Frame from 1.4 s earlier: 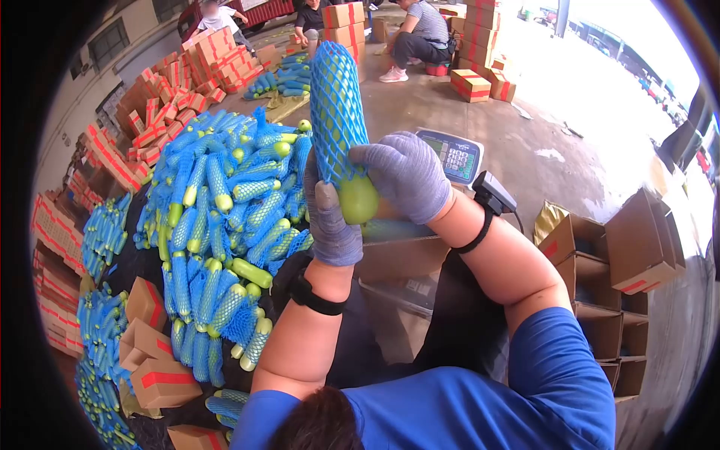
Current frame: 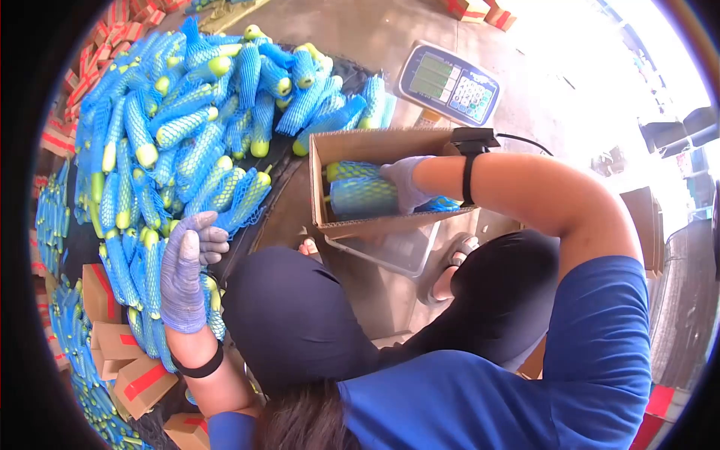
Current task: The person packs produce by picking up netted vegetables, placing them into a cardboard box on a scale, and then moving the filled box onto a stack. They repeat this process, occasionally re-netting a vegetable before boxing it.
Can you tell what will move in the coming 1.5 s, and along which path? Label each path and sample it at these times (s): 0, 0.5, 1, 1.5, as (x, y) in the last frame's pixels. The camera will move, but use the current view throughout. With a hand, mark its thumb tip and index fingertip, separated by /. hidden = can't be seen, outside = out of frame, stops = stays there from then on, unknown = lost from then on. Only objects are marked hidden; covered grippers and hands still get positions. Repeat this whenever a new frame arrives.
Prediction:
green gourd in blue foam net: (374, 197) (378, 203) (393, 205) (393, 205)
left hand: (187, 228)/(211, 216) (209, 229)/(219, 224) (207, 241)/(215, 238) (229, 220)/(239, 229)
right hand: (406, 212)/(391, 183) (419, 208)/(416, 195) (455, 203)/(461, 199) (461, 166)/(473, 165)

